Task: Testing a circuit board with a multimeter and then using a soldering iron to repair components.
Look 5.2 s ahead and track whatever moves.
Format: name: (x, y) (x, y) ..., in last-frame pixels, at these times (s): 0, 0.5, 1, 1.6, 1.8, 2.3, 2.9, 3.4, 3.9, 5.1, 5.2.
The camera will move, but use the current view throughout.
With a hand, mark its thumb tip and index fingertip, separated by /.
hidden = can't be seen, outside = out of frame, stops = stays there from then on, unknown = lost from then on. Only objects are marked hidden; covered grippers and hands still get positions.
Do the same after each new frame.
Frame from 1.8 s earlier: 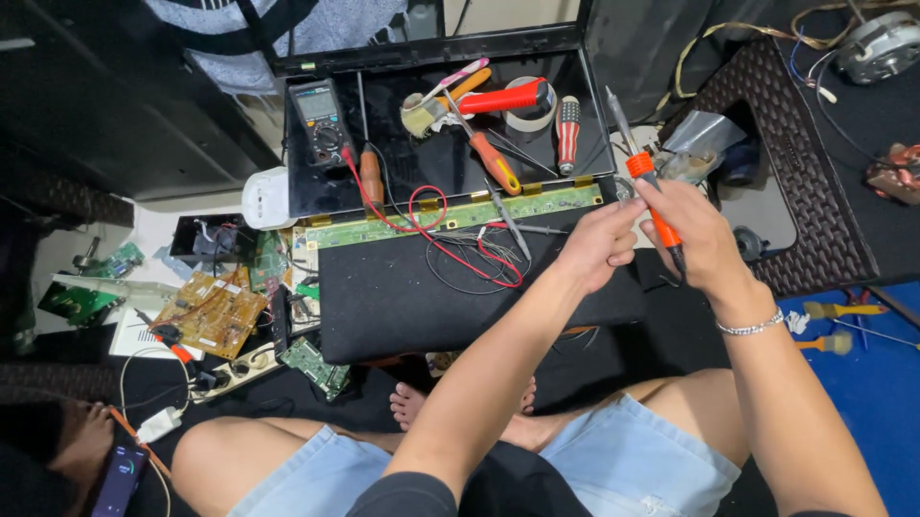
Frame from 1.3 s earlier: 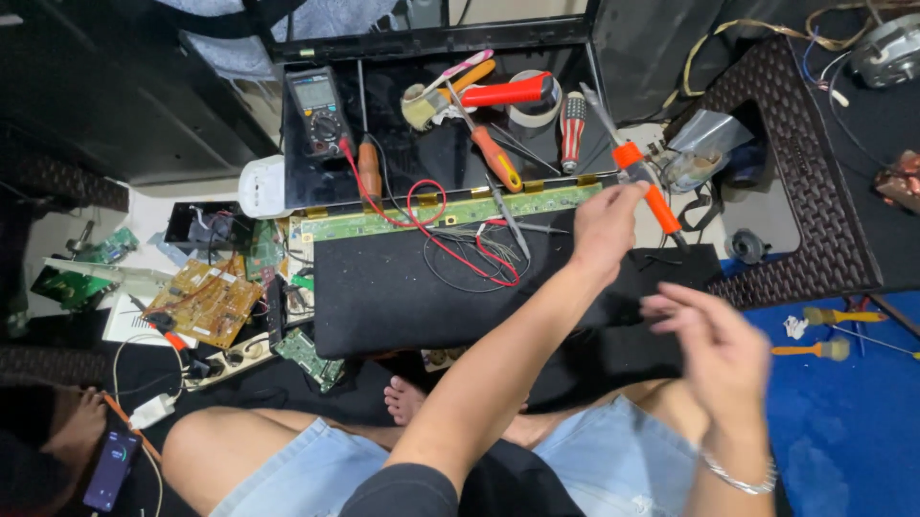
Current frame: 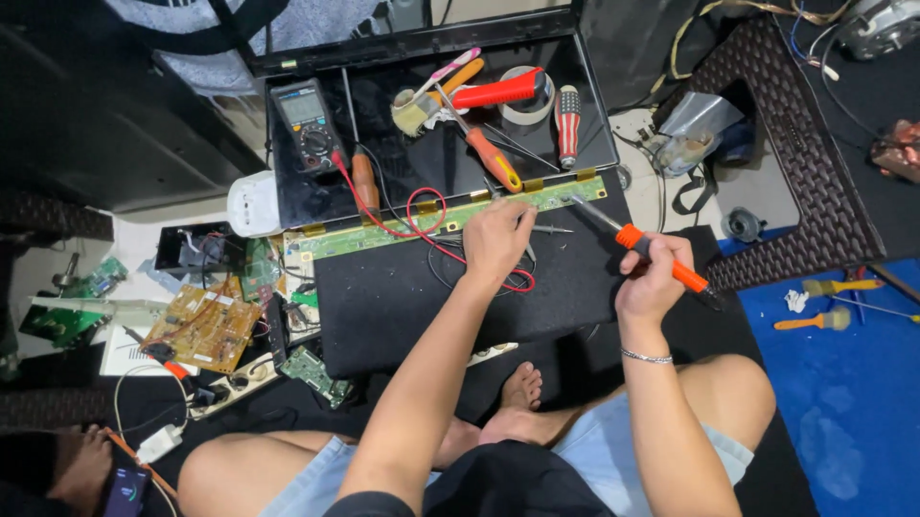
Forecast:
orange soldering iron: (641, 244) (623, 249) (618, 247) (615, 248) (615, 248) (614, 248) (613, 248) (613, 247) (612, 250) stops
right hand: (661, 241)/(651, 237) (638, 243)/(629, 240) (633, 241)/(625, 239) (628, 243)/(619, 241) (627, 244)/(619, 242) (624, 243)/(618, 240) (622, 245)/(617, 241) (624, 243)/(617, 240) (622, 245)/(615, 243) (613, 248)/(608, 244) (614, 249)/(610, 245)

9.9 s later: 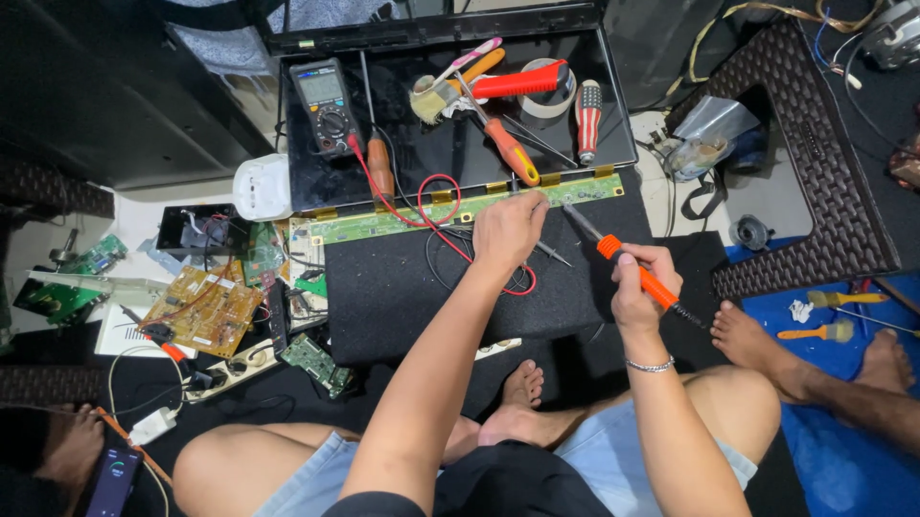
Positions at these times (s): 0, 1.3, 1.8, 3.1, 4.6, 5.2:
orange soldering iron: (620, 256) (599, 267) (598, 269) (593, 276) stops
right hand: (625, 253)/(622, 248) (595, 268)/(595, 259) (591, 269)/(594, 261) (583, 285)/(585, 276) (579, 285)/(580, 274) (579, 280)/(578, 271)

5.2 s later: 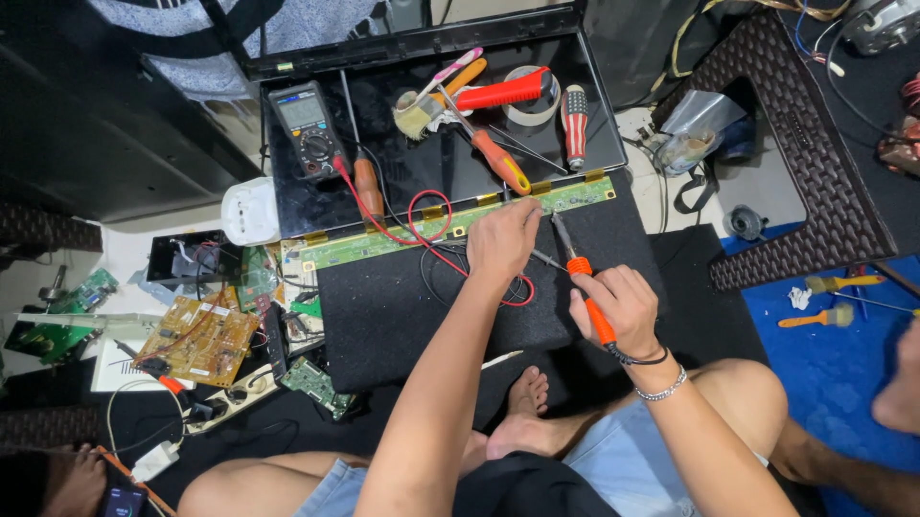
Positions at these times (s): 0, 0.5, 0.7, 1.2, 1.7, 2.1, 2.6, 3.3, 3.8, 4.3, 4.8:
orange soldering iron: (585, 280) (585, 280) (585, 279) (587, 278) (611, 269) (610, 270) (606, 271) stops
right hand: (573, 287)/(573, 277) (574, 287)/(573, 277) (574, 286)/(574, 276) (576, 284)/(576, 274) (610, 277)/(608, 267) (608, 276)/(607, 267) stops

